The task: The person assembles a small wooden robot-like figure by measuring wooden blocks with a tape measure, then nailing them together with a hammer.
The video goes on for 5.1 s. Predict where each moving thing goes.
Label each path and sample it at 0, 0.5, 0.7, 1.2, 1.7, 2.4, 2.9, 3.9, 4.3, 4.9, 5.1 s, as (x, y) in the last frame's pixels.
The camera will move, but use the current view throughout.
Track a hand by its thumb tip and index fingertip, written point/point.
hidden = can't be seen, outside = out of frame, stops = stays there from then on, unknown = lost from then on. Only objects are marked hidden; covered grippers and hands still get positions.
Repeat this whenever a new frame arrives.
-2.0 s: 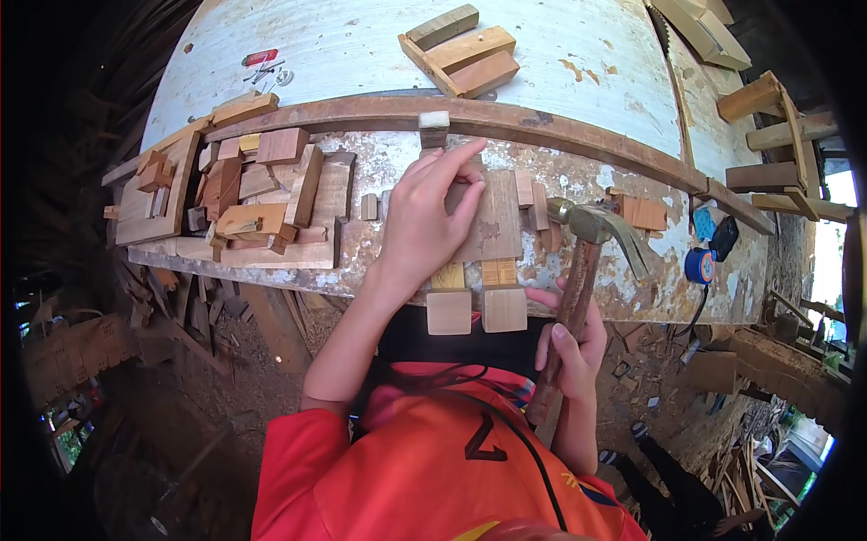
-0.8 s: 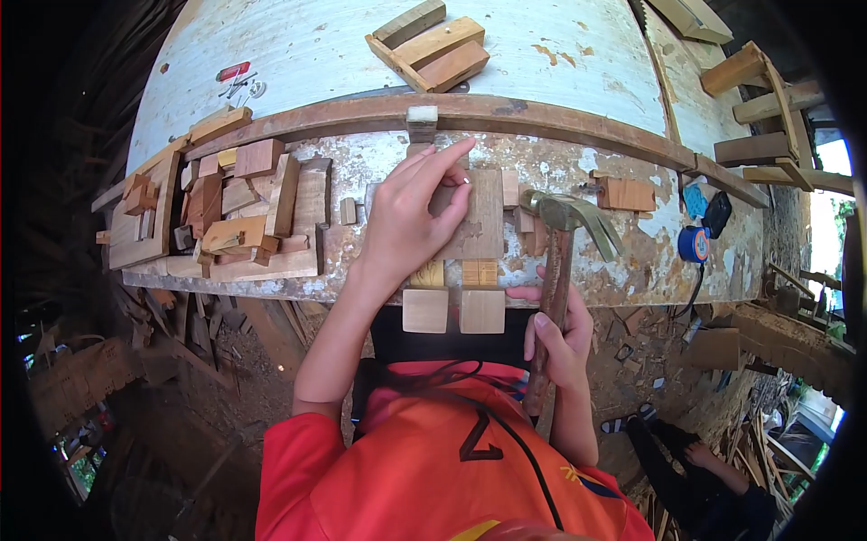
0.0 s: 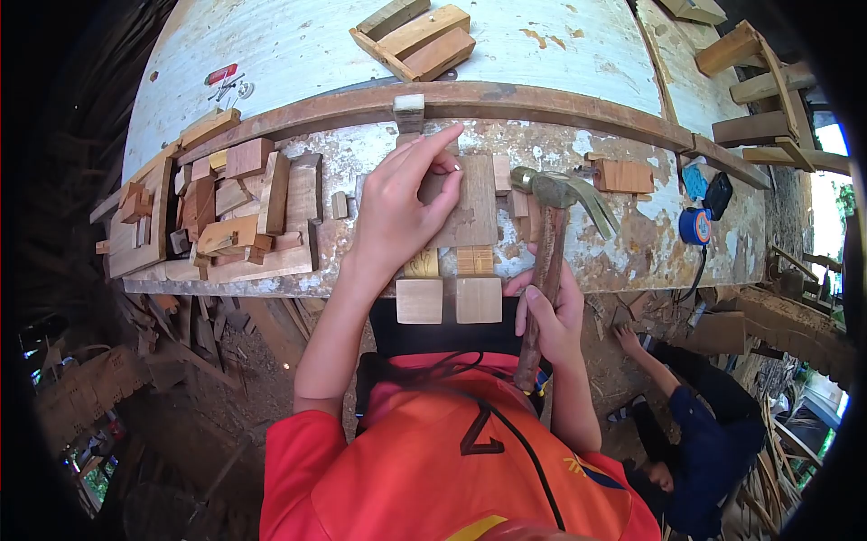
claw hammer with wooden handle: (550, 252) (550, 250) (550, 249) (550, 251) (546, 252) (589, 237) (525, 234) (504, 237) (510, 243) (502, 239) (510, 245)
right hand: (528, 288)/(531, 246) (530, 283)/(529, 245) (528, 282)/(529, 244) (530, 284)/(530, 245) (530, 287)/(534, 247) (575, 274)/(573, 221) (513, 287)/(513, 221) (501, 293)/(505, 225) (499, 300)/(505, 229) stops

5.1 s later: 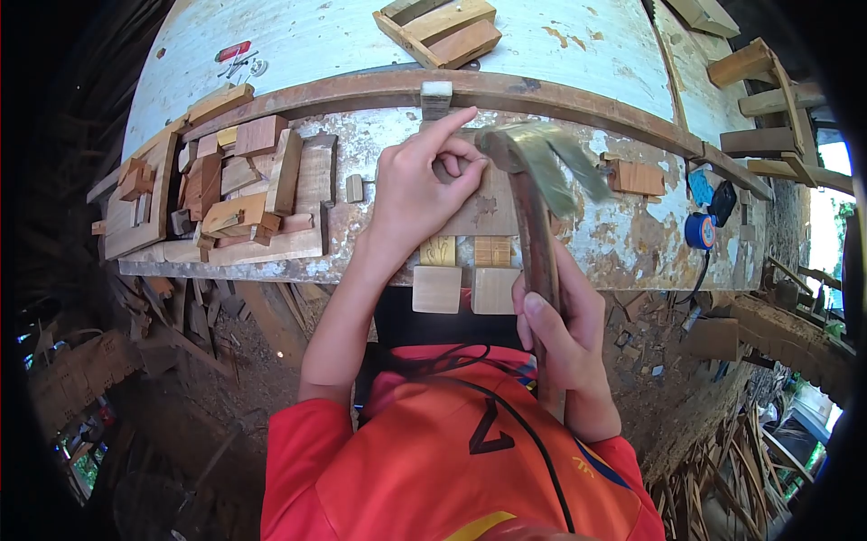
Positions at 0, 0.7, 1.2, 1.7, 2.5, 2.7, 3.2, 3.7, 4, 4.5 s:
claw hammer with wooden handle: (535, 237) (545, 238) (533, 234) (534, 241) (543, 205) (542, 205) (543, 205) (612, 204) (638, 195) (619, 208)
left hand: (476, 167)/(476, 113) (474, 167)/(469, 107) (477, 171)/(470, 105) (474, 167)/(469, 103) (483, 160)/(483, 153) (482, 159)/(486, 150) (483, 158)/(490, 146) (470, 160)/(479, 147) (373, 146)/(378, 126) (358, 135)/(358, 119)
right hand: (526, 295)/(529, 227) (535, 300)/(539, 228) (530, 294)/(530, 230) (535, 289)/(532, 232) (528, 230)/(529, 188) (524, 227)/(527, 188) (525, 227)/(528, 188) (586, 235)/(605, 186) (633, 237)/(656, 198) (630, 242)/(637, 206)

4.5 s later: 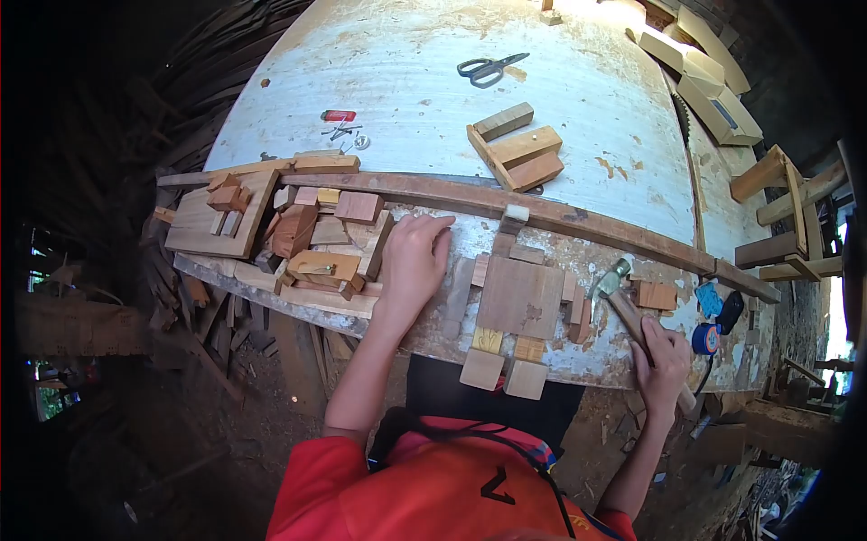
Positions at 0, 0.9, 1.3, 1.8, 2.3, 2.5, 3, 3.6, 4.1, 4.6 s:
claw hammer with wooden handle: (633, 319) (641, 328) (642, 328) (638, 326) (631, 324) (631, 324) (616, 311) (640, 346) stops
small orange-brown wooden block: (656, 295) (656, 295) (656, 295) (656, 295) (650, 294) (651, 289) (675, 294) stops
left hand: (446, 234)/(448, 221) (415, 395)/(452, 509) (428, 455)/(526, 536) (451, 428)/(468, 523) (523, 389)/(525, 333) (510, 402)/(532, 344) (524, 389)/(532, 343) (346, 247)/(335, 213) (324, 133)/(327, 129) (334, 143)/(329, 138)
right hand: (641, 348)/(649, 318) (630, 340)/(649, 320) (631, 339)/(650, 320) (629, 339)/(648, 318) (650, 307)/(665, 280) (649, 303)/(659, 274) (625, 307)/(634, 273) (600, 307)/(604, 271) stops

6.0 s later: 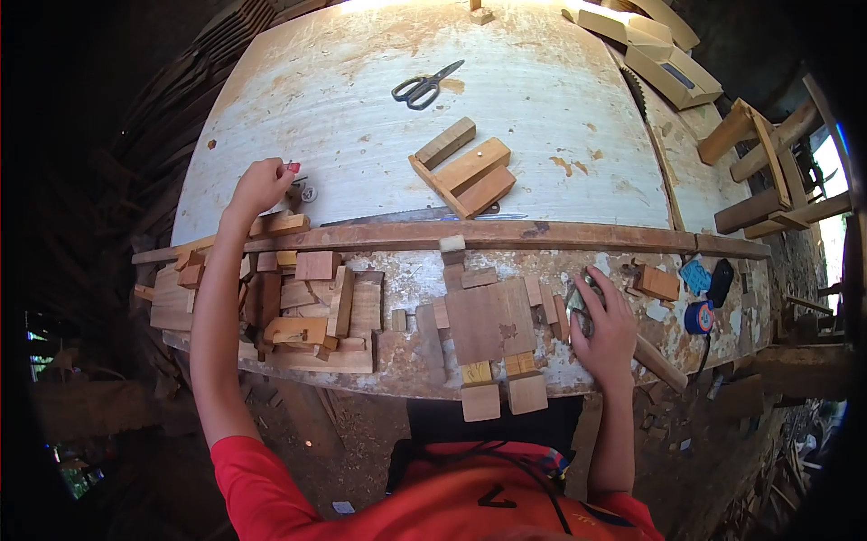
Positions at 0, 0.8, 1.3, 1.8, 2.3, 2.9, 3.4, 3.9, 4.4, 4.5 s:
long thin metal nail: hidden (381, 176) (512, 413) (504, 382) (514, 295) stops
left hand: (290, 172)/(280, 178) (377, 178)/(371, 175) (493, 415)/(502, 407) (492, 392)/(498, 376) (511, 378)/(499, 323) (509, 375)/(501, 323) (505, 371)/(499, 324) unknown
right hand: (579, 316)/(581, 277) (580, 318)/(588, 284) (511, 422)/(515, 379) (512, 387)/(510, 377) (515, 301)/(517, 295) (516, 305)/(515, 298) (508, 304)/(512, 297) stops

